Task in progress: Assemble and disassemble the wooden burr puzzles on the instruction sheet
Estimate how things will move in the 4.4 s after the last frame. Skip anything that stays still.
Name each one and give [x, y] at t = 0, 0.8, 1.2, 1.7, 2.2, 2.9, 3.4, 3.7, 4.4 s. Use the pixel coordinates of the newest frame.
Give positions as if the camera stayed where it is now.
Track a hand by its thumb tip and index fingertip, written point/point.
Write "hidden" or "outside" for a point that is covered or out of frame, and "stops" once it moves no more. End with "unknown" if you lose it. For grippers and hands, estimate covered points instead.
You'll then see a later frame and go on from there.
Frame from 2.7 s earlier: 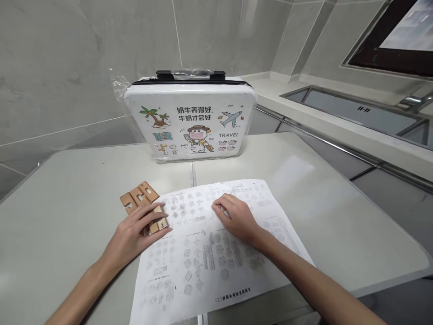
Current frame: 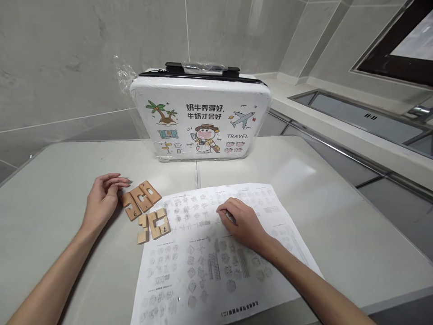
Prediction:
brown slotted wooden slat marked 3: [131, 207] [133, 200] [134, 201] [133, 201] [134, 202] [134, 197] [132, 211] [127, 213] [116, 216]
brown notched wooden slat: [141, 199] [141, 196] [143, 197] [141, 195] [143, 196] [142, 192] [218, 225] [221, 214] [220, 218]
brown slotted wooden slat marked 1: [150, 192] [151, 192] [152, 193] [150, 190] [151, 190] [150, 187] [226, 216] [230, 211] [229, 214]
left hand: [118, 186]/[120, 177] [156, 197]/[151, 183] [158, 203]/[152, 183] [157, 203]/[145, 180] [156, 201]/[148, 181] [155, 195]/[145, 177] [232, 242]/[232, 196] [162, 197]/[168, 186] [126, 219]/[115, 214]
right hand: [223, 211]/[219, 217] [224, 212]/[219, 217] [224, 212]/[220, 217] [224, 212]/[220, 217] [225, 211]/[220, 217] [225, 211]/[220, 217] [224, 206]/[206, 209] [224, 210]/[214, 208] [228, 200]/[210, 209]

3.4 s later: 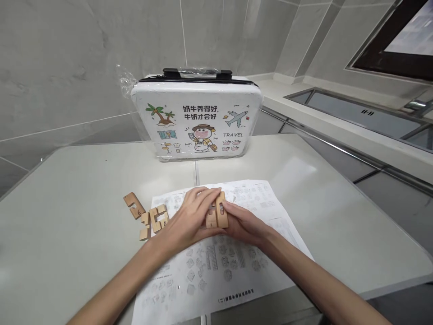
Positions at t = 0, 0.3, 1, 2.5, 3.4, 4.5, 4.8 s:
brown slotted wooden slat marked 3: [134, 205] [130, 207] [120, 211] [216, 201] [211, 200] [213, 205] [194, 191]
brown notched wooden slat: [212, 215] [215, 206] [215, 209] [220, 212] [228, 222] [225, 237] [227, 223]
brown slotted wooden slat marked 1: [221, 209] [225, 205] [225, 207] [223, 200] [217, 199] [210, 213] [195, 197]
left hand: [226, 233]/[226, 190] [162, 193]/[168, 183] [129, 214]/[118, 210] [214, 202]/[217, 210] [203, 209]/[200, 224] [207, 211]/[210, 225] [196, 201]/[203, 208]
right hand: [219, 200]/[203, 204] [219, 204]/[211, 203] [224, 195]/[206, 204] [228, 194]/[220, 181] [223, 204]/[228, 218] [216, 216]/[223, 234] [223, 216]/[210, 211]

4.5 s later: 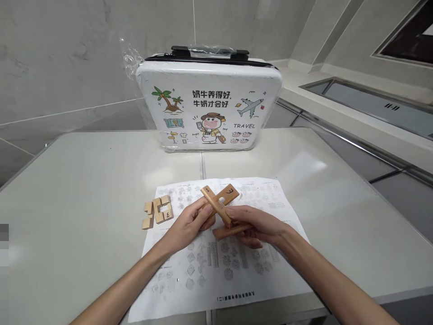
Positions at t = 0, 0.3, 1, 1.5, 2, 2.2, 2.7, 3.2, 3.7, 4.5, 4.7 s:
brown slotted wooden slat marked 3: [223, 199] [202, 183] [212, 192] [211, 194] [213, 193] [214, 192] [222, 202] [225, 209] [250, 185] [271, 176] [271, 176]
brown notched wooden slat: [231, 231] [234, 217] [237, 196] [234, 197] [233, 201] [232, 204] [228, 219] [227, 225] [246, 185] [268, 177] [268, 175]
brown slotted wooden slat marked 1: [217, 206] [201, 189] [211, 200] [212, 202] [212, 203] [212, 203] [220, 212] [224, 216] [249, 189] [271, 179] [271, 178]
left hand: [215, 205]/[217, 218] [204, 194]/[210, 201] [215, 206]/[217, 213] [218, 208]/[218, 215] [219, 208]/[222, 209] [219, 208]/[221, 208] [223, 218]/[231, 229] [225, 231]/[228, 241] [229, 222]/[233, 229] [231, 231]/[234, 239] [227, 233]/[231, 237]
right hand: [225, 210]/[231, 228] [232, 211]/[217, 205] [237, 192]/[233, 200] [235, 194]/[224, 181] [234, 191]/[221, 183] [232, 202]/[220, 183] [218, 233]/[214, 196] [218, 242]/[214, 204] [250, 184]/[240, 181] [264, 171]/[274, 183] [265, 170]/[272, 180]

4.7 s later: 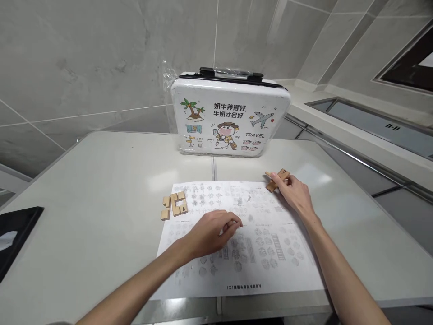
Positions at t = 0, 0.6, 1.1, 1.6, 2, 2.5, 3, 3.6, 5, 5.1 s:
pale notched wooden block: [166, 208] [166, 206] [191, 206] [213, 209] [209, 208] [209, 203] [208, 202] [213, 209] [216, 204] [213, 199]
pale C-shaped wooden block: [175, 205] [174, 204] [199, 205] [224, 209] stops
pale notched wooden block marked 3: [183, 202] [182, 202] [206, 204] [228, 212] [234, 204] [235, 203] [231, 207] [228, 205] [214, 200] [209, 196]
left hand: [237, 225]/[241, 229] [185, 219]/[179, 190] [210, 217]/[205, 194] [223, 234]/[224, 196] [212, 227]/[216, 193] [215, 218]/[209, 195] [218, 216]/[208, 194] [226, 226]/[218, 199] [224, 218]/[218, 194] [221, 209]/[212, 188]
right hand: [272, 174]/[278, 184] [287, 171]/[290, 165] [249, 195]/[244, 195] [231, 227]/[226, 200] [233, 217]/[233, 194] [231, 215]/[234, 192] [226, 221]/[229, 197] [236, 204]/[223, 205] [230, 203]/[230, 199] [226, 212]/[227, 199]

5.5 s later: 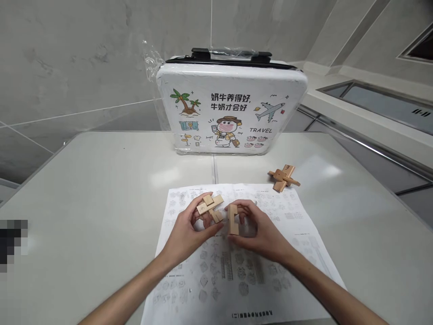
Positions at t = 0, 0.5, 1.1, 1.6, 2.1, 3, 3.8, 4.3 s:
pale notched wooden block: [213, 209] [215, 212] [213, 211] [217, 216] [225, 225] [227, 225] [228, 234] [238, 204]
pale C-shaped wooden block: [233, 220] [256, 215] [241, 208] [237, 217] [236, 222] [233, 230] [231, 232] [241, 202]
pale notched wooden block marked 3: [210, 204] [212, 207] [210, 205] [214, 211] [223, 221] [222, 227] [222, 234] [234, 203]
left hand: [223, 222]/[212, 195] [225, 227]/[216, 198] [224, 224]/[213, 195] [225, 231]/[218, 199] [221, 242]/[228, 211] [229, 243]/[234, 212] [226, 252]/[234, 216] [225, 229]/[219, 198]
right hand: [229, 237]/[229, 207] [264, 193]/[248, 226] [239, 216]/[233, 217] [234, 220]/[251, 232] [235, 224]/[243, 234] [233, 235]/[237, 240] [233, 227]/[242, 243] [246, 201]/[252, 223]

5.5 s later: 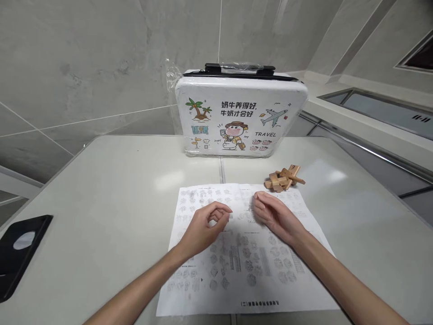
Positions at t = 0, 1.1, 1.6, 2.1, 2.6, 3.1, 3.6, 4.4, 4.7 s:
left hand: [232, 214]/[232, 216] [233, 221]/[237, 225] [233, 220]/[236, 225] [234, 219]/[236, 225] [234, 219]/[236, 224] [235, 219]/[236, 225] [236, 219]/[228, 231] stops
right hand: [257, 194]/[263, 205] [252, 196]/[257, 207] [251, 196]/[257, 207] [251, 195]/[257, 206] [251, 195]/[258, 206] [252, 195]/[259, 206] [258, 190]/[263, 202] [301, 174]/[307, 189] [297, 174]/[304, 184]

